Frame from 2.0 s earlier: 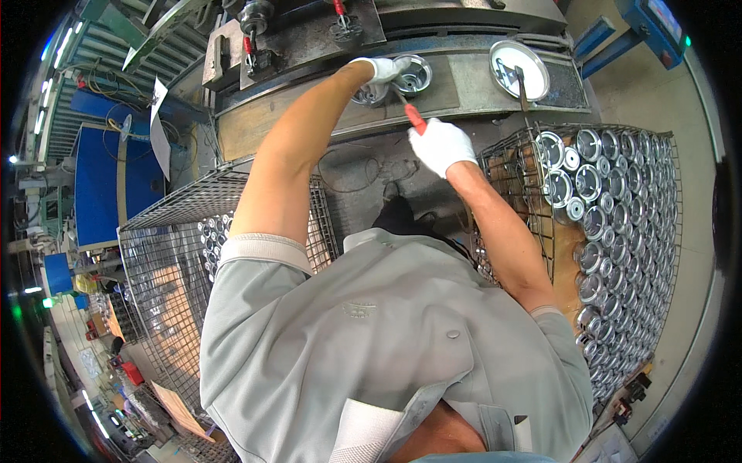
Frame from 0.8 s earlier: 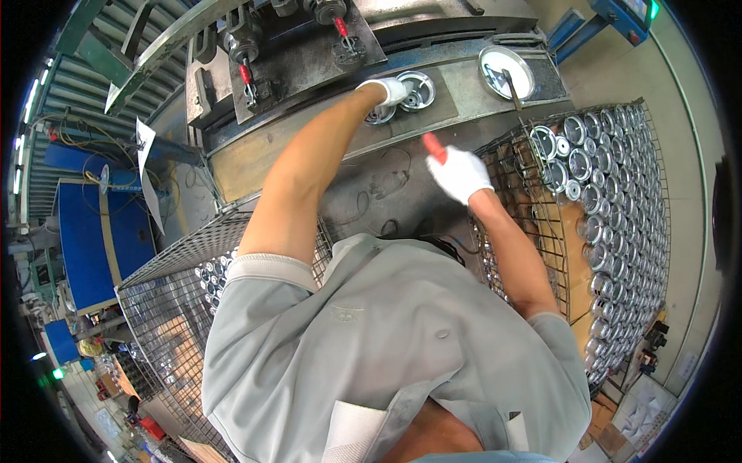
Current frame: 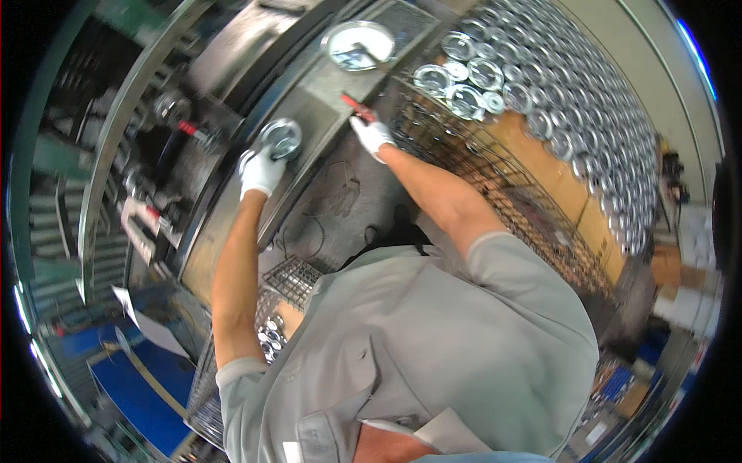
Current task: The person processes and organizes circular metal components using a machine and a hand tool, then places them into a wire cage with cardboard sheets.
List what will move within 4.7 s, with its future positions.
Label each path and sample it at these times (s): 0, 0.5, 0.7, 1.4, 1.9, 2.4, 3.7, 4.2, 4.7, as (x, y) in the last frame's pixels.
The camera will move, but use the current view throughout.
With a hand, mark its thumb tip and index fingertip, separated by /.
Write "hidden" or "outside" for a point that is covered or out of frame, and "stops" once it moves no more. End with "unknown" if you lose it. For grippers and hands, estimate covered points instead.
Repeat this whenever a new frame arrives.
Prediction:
shiny metal cup-shaped part: (281, 139) (418, 149) (519, 156) (546, 180) (533, 172) (532, 155) (542, 151) stops
shiny metal cup-shaped part: (248, 163) (381, 152) (482, 130) (504, 137) (479, 149) (504, 132) (514, 128) stops
dark-handled brush: (371, 56) (371, 56) (371, 56) (371, 56) (371, 56) (371, 56) (376, 55) (397, 65) (389, 72)
left hand: (279, 158)/(276, 149) (393, 183)/(401, 173) (479, 163)/(498, 159) (494, 117)/(496, 123) (466, 129)/(455, 130) (502, 128)/(489, 120) (349, 290)/(342, 289) (324, 303)/(328, 306) unknown
right hand: (350, 121)/(365, 113) (418, 159)/(413, 138) (524, 161)/(510, 146) (546, 170)/(533, 185) (542, 165)/(521, 181) (538, 162)/(522, 162) (380, 66)/(401, 57) (399, 79)/(402, 69) (402, 78)/(395, 81)

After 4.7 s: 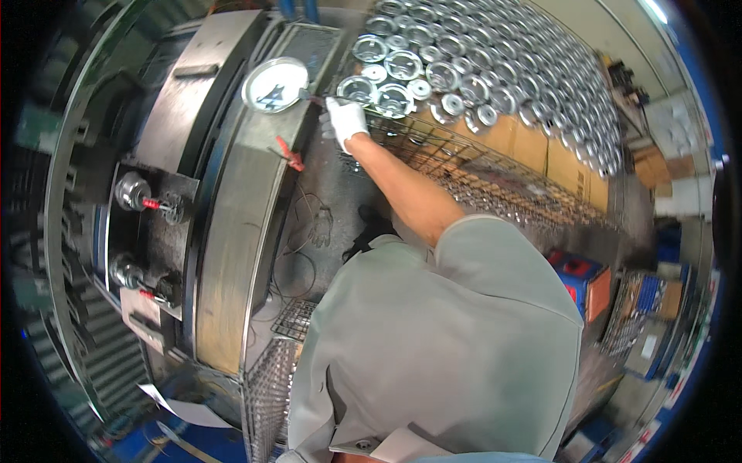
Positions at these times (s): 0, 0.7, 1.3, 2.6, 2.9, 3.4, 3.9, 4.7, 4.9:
dark-handled brush: (315, 100) (325, 107) (315, 101) (99, 287) (98, 225) (152, 97) hidden hidden hidden
right hand: (329, 101)/(324, 105) (330, 114)/(332, 110) (336, 97)/(334, 100) (107, 262)/(112, 267) (112, 198)/(116, 203) (183, 76)/(184, 83) (308, 88)/(295, 99) (379, 366)/(373, 364) (404, 372)/(396, 382)

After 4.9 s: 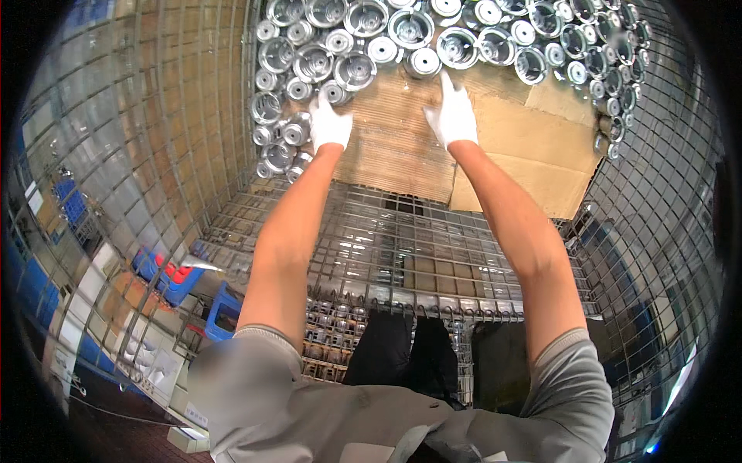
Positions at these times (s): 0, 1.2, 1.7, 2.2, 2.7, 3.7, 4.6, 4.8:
red air blow gun: (495, 432) (495, 432) (495, 432) hidden hidden (494, 427) outside (562, 457)
shiny metal cup-shaped part: (336, 91) (396, 155) (537, 389) (596, 415) (604, 403) (595, 430) stops
shiny metal cup-shaped part: (423, 64) (455, 151) (549, 399) (585, 406) (583, 402) (581, 424) stops
left hand: (353, 113)/(323, 90) (401, 168)/(399, 163) (508, 400)/(520, 379) (605, 398)/(607, 395) (614, 387)/(627, 380) outside (545, 462)/(550, 452) (568, 447)/(571, 434)
right hand: (429, 109)/(446, 76) (469, 152)/(453, 159) (520, 419)/(532, 400) (574, 406)/(581, 402) (579, 399)/(583, 393) (495, 407)/(490, 407) (538, 455)/(537, 447) (563, 448)/(560, 439)

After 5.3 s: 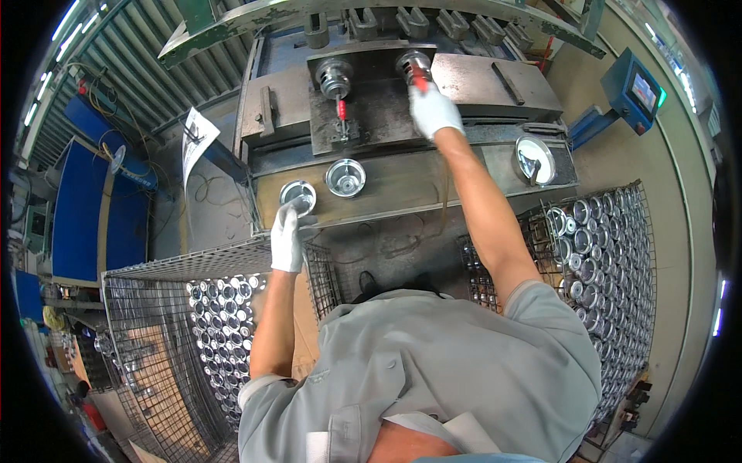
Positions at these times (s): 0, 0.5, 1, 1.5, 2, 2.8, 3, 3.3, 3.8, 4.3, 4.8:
red air blow gun: (419, 79) (518, 197) (502, 196) stops
shiny metal cup-shaped part: (298, 197) (298, 197) (298, 197) (298, 197) (298, 197) (298, 197) (298, 197) (291, 195) (310, 89) (331, 76) (329, 77)
shiny metal cup-shaped part: (335, 79) (335, 79) (335, 79) (332, 75) (326, 80) (422, 160) stops
shiny metal cup-shaped part: (414, 66) (414, 66) (414, 66) (415, 77) (411, 70) (460, 166) stops
red-handled toggle clamp: (341, 111) (341, 111) (341, 111) (341, 111) (341, 111) (341, 111) (341, 111) (341, 111) (341, 111) (343, 162) (335, 116)
left hand: (291, 206)/(301, 199) (277, 172)/(284, 168) (312, 83)/(308, 79) (317, 78)/(293, 87) (339, 83)/(322, 82) (426, 179)/(408, 158) (394, 204)/(370, 177) (309, 205)/(290, 201) (304, 84)/(302, 85) (344, 78)/(344, 80) (341, 81)/(340, 88)
right hand: (415, 89)/(426, 94) (510, 198)/(514, 189) (435, 109)/(434, 99) (409, 75)/(425, 78) (401, 65)/(420, 54) (455, 185)/(467, 163) (462, 192)/(469, 165) (491, 189)/(493, 161) (364, 166)/(376, 141) (345, 178)/(352, 161) (340, 101)/(349, 101)

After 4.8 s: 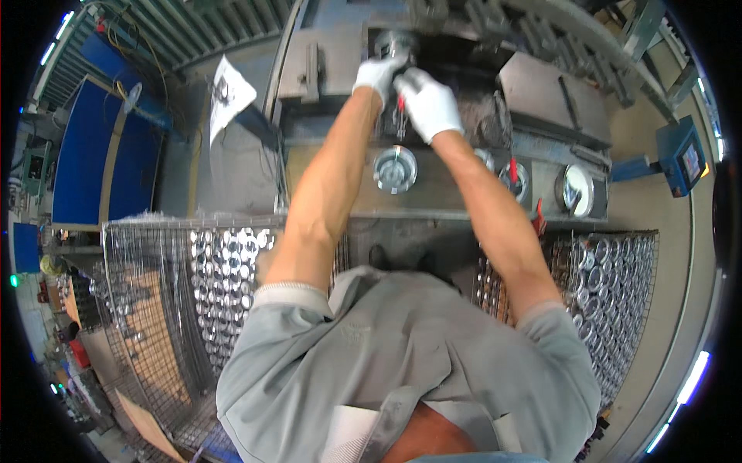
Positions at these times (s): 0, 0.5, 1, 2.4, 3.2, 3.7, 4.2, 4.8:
red air blow gun: (538, 219) (538, 219) (538, 219) (524, 216) (502, 251) (497, 238) (491, 238) (473, 236)
shiny metal cup-shaped part: (395, 170) (417, 169) (465, 70) (491, 71) stops
shiny metal cup-shaped part: (483, 162) (483, 162) (483, 162) (477, 165) (467, 171) stops
red-handled toggle clamp: (512, 170) (512, 170) (523, 158) (507, 108) stops
left hand: (406, 57)/(400, 62) (417, 190)/(398, 162) (456, 59)/(462, 63) (474, 181)/(478, 156) (484, 191)/(480, 180) (484, 192)/(480, 179) (481, 187)/(479, 178) (491, 174)/(468, 171)
right hand: (407, 84)/(413, 84) (425, 179)/(428, 166) (511, 158)/(516, 141) (513, 227)/(524, 226) (498, 255)/(508, 240) (490, 243)/(500, 244) (484, 245)/(494, 245) (466, 242)/(478, 240)

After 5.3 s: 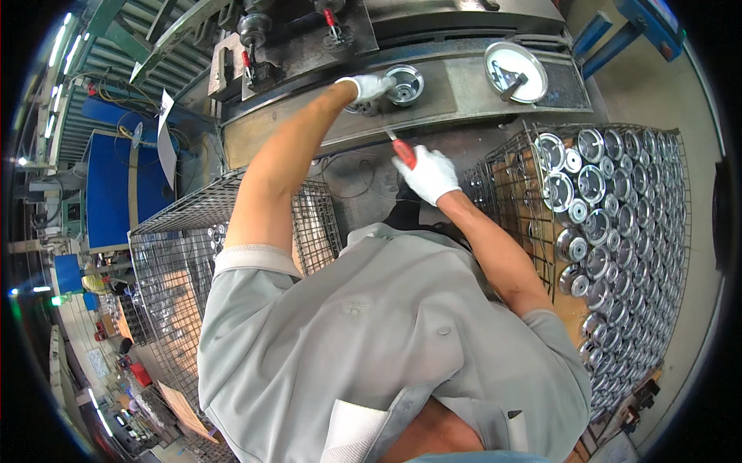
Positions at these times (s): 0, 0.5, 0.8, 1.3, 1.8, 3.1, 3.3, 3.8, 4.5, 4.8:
red air blow gun: (403, 152) (413, 137) (413, 143) (481, 117) (468, 117) (480, 127) stops
shiny metal cup-shaped part: (364, 100) (366, 99) (374, 102) (377, 105) (343, 102) (554, 223) (552, 226) (544, 222) stops
shiny metal cup-shaped part: (403, 84) (406, 82) (412, 84) (413, 84) (386, 97) (549, 264) stops
left hand: (394, 86)/(388, 95) (402, 77)/(393, 93) (411, 78)/(393, 90) (405, 103)/(400, 94) (372, 109)/(376, 105) (550, 235)/(570, 227) (554, 228)/(552, 215) (539, 207)/(549, 188) (541, 207)/(546, 199) (547, 211)/(549, 203)
right hand: (401, 157)/(424, 156) (402, 153)/(426, 156) (403, 156)/(425, 161) (459, 115)/(472, 118) (460, 122)/(469, 113) (555, 274)/(549, 271) (542, 274)/(535, 273) (546, 273)/(539, 270) stops

